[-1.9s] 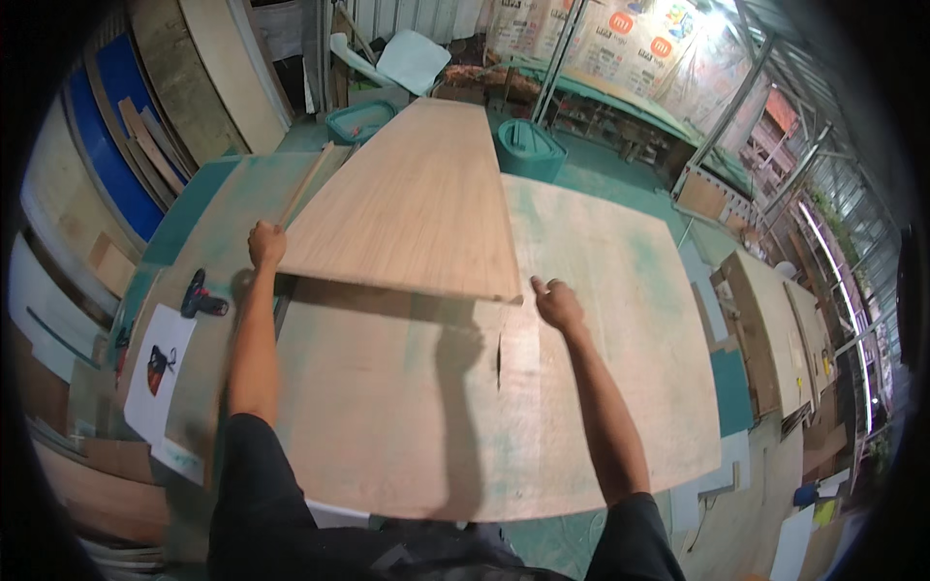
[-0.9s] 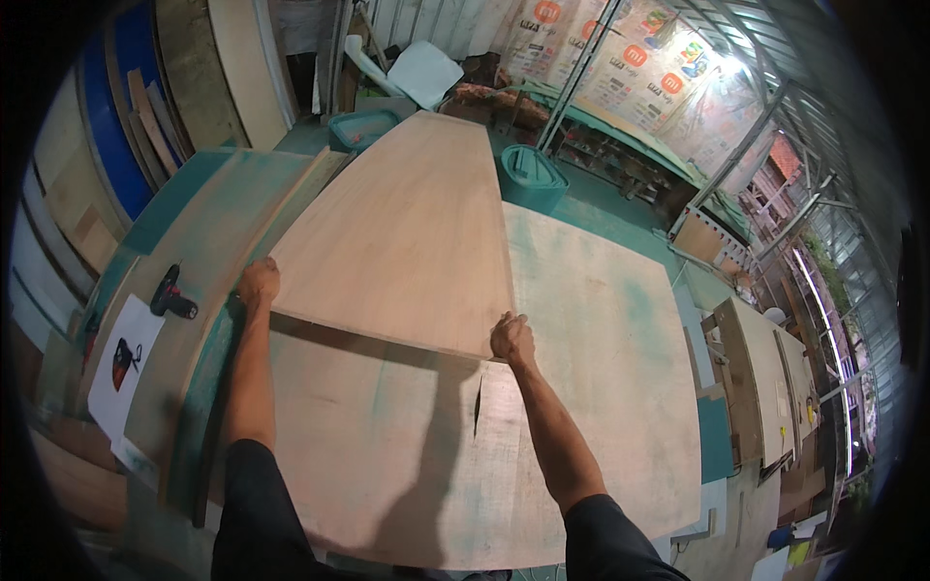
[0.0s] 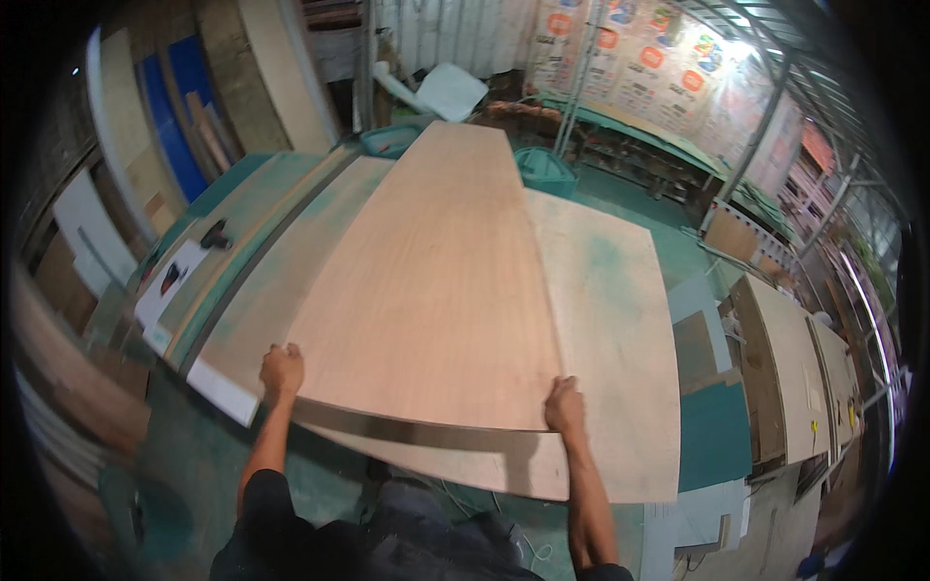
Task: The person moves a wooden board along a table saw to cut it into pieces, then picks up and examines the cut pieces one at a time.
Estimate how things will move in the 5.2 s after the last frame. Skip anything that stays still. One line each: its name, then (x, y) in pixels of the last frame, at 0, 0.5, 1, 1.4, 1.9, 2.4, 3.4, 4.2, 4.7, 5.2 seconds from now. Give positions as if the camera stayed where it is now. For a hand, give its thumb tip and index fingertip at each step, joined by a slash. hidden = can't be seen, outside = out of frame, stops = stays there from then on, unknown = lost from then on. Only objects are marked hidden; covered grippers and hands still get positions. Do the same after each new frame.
long plywood board: (450, 240) (509, 363) (542, 459) (567, 473) (559, 501) (540, 530) (532, 520) (581, 473) (582, 462) (537, 502)
left hand: (292, 346)/(282, 357) (405, 532)/(383, 536) outside outside outside outside/(274, 571) outside outside outside (266, 521)/(259, 522)
right hand: (557, 380)/(565, 388) (668, 488)/(664, 489) (689, 554)/(685, 555) outside outside outside outside outside/(534, 578) (511, 573)/(516, 569) (493, 571)/(485, 570)

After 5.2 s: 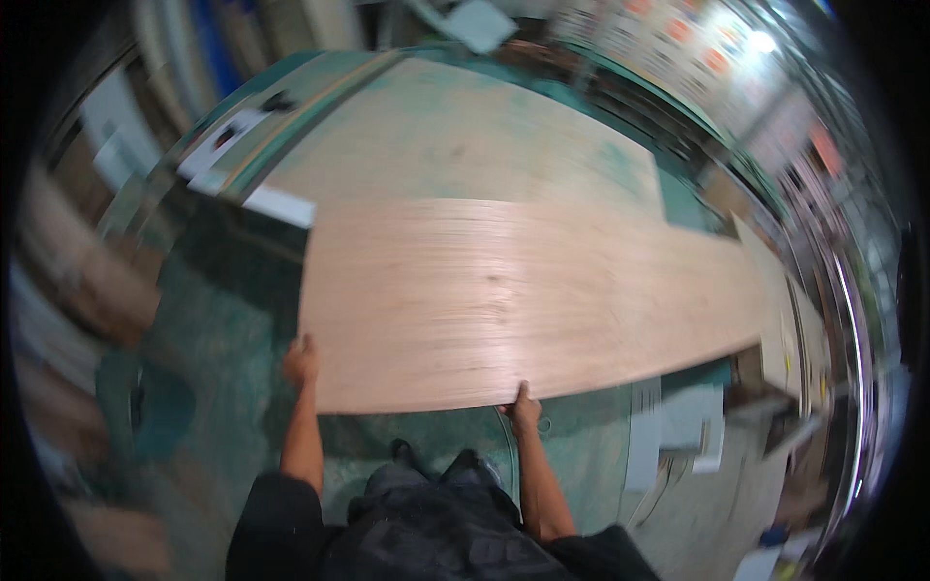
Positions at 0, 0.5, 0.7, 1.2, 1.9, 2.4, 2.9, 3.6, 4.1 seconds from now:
long plywood board: (567, 298) (532, 281) (511, 282) (508, 281) (515, 305) (496, 294) (483, 286) (471, 283) (463, 278)
left hand: (307, 334)/(296, 344) (297, 312)/(288, 320) (271, 291)/(262, 298) (263, 299)/(239, 301) (313, 326)/(312, 351) (290, 312)/(292, 337) (287, 308)/(288, 333) (282, 301)/(279, 331) (279, 298)/(277, 325)
right hand: (525, 380)/(514, 387) (554, 383)/(540, 389) (514, 382)/(491, 376) (538, 427)/(530, 430) unknown

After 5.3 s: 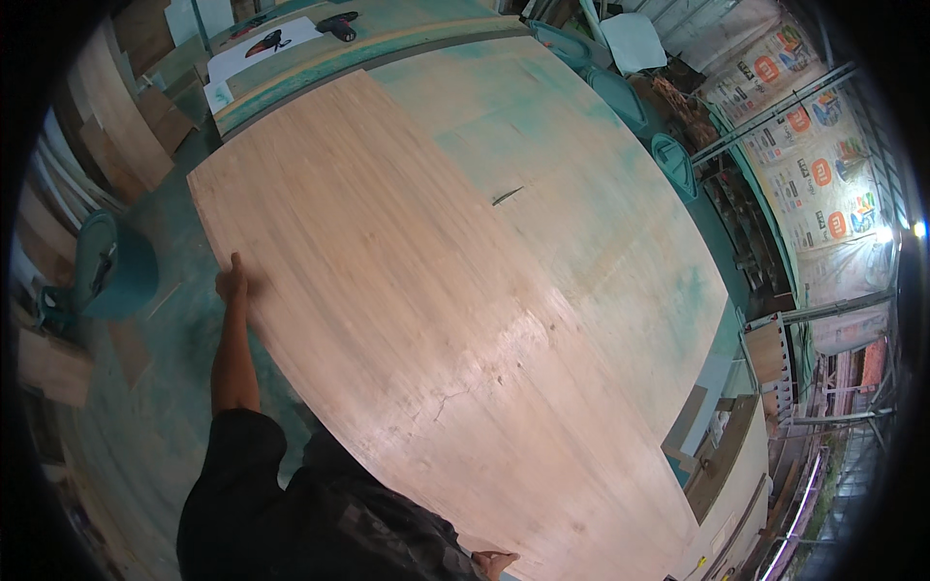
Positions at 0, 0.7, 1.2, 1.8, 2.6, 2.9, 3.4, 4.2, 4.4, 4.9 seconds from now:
long plywood board: (458, 356) (481, 335) (492, 326) (499, 350) (516, 323) (519, 324) (528, 322) (527, 327) (533, 319) (535, 301)
left hand: (234, 251)/(231, 274) (271, 223)/(268, 251) (284, 212)/(279, 237) (314, 255)/(296, 269) (318, 234)/(304, 251) (324, 233)/(311, 251) (330, 223)/(316, 241) (314, 263)/(337, 228) (318, 257)/(339, 221) (317, 250)/(334, 213)

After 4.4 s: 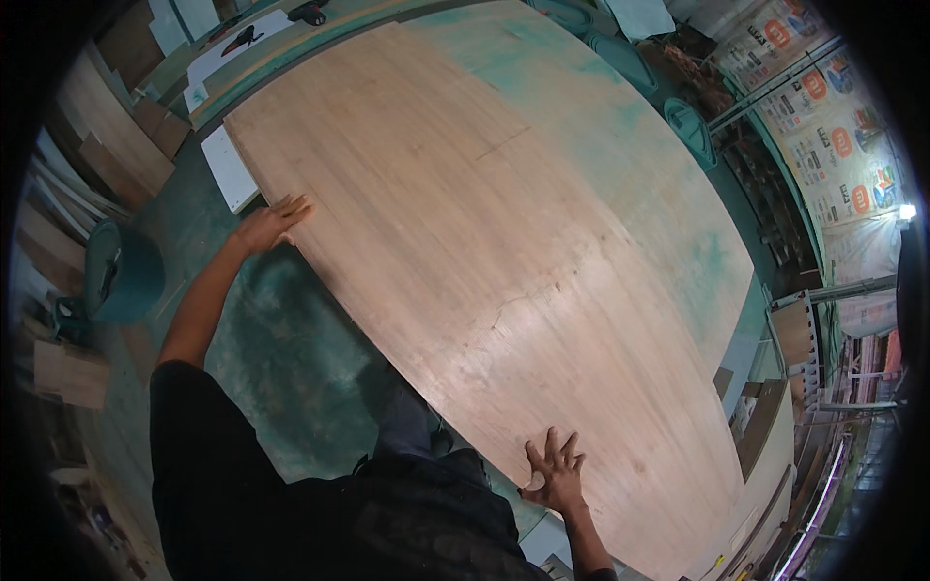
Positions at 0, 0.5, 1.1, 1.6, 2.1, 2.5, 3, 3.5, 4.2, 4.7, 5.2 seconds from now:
long plywood board: (520, 293) (523, 272) (521, 270) (541, 272) (570, 236) (585, 218) (592, 207) (650, 254) (656, 260) (670, 274) (682, 254)
short plywood piece: hidden hidden hidden hidden hidden hidden hidden (493, 68) (519, 54) (548, 51) outside
left hand: (289, 242)/(307, 202) (290, 235)/(304, 195) (296, 244)/(319, 204) (306, 232)/(329, 192) (342, 202)/(365, 165) (374, 179)/(397, 145) (399, 162)/(419, 130) (446, 132)/(462, 106) (534, 129)/(531, 94) (539, 114)/(565, 101) (522, 14)/(524, 2)
right hand: (526, 496)/(528, 445) (522, 491)/(530, 440) (523, 489)/(528, 436) (535, 476)/(539, 423) (569, 446)/(570, 391) (594, 419)/(594, 366) (612, 397)/(612, 345) (644, 375)/(645, 324) (631, 329)/(656, 326) stops

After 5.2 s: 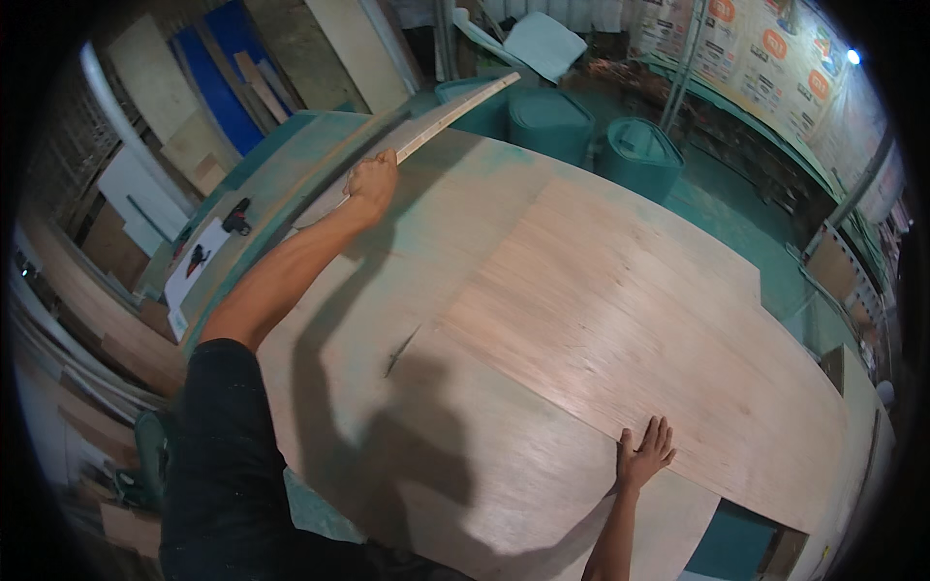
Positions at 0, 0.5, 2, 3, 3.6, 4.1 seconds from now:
long plywood board: (661, 334) outside stops
short plywood piece: (389, 145) (248, 374) hidden outside outside outside
left hand: (382, 176)/(378, 162) (245, 446)/(234, 428) (309, 562)/(324, 556) (333, 579)/(334, 578) outside outside
right hand: (629, 434)/(657, 420) (592, 427)/(598, 413) unknown

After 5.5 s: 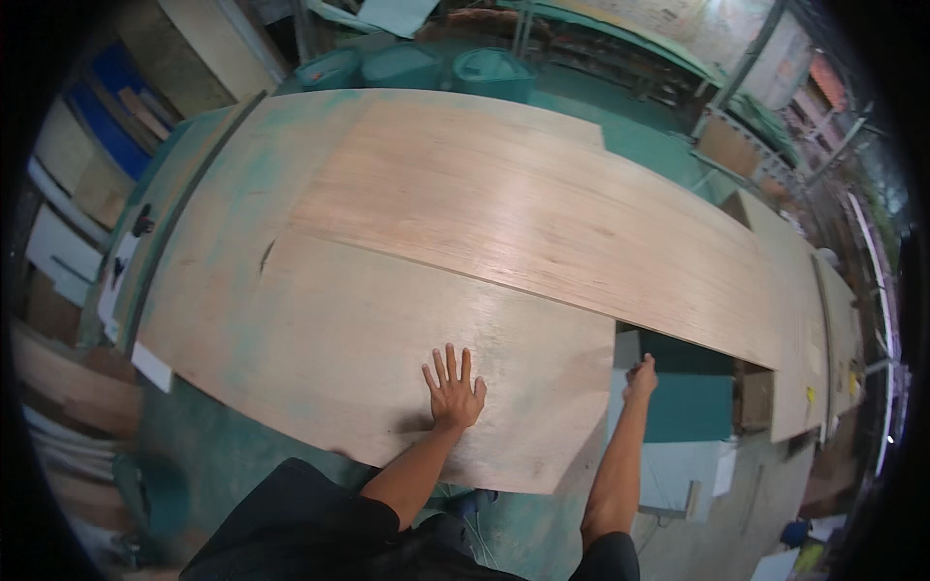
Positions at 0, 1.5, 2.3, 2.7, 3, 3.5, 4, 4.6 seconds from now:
long plywood board: (567, 232) (624, 352) (594, 461) (602, 447) (613, 444) (581, 474) (510, 504) (249, 487)
left hand: (479, 382)/(465, 352) (451, 418)/(439, 396) (387, 503)/(382, 498) (266, 450)/(251, 448) (268, 444)/(256, 443) (284, 534)/(274, 532) (252, 549)/(245, 544) (142, 468)/(144, 474)
right hand: (645, 356)/(638, 363) (662, 417)/(651, 416) (650, 490)/(649, 485) (645, 492)/(646, 490) (647, 494)/(647, 489) (651, 502)/(647, 497) (605, 522)/(600, 523) (508, 555)/(497, 545)

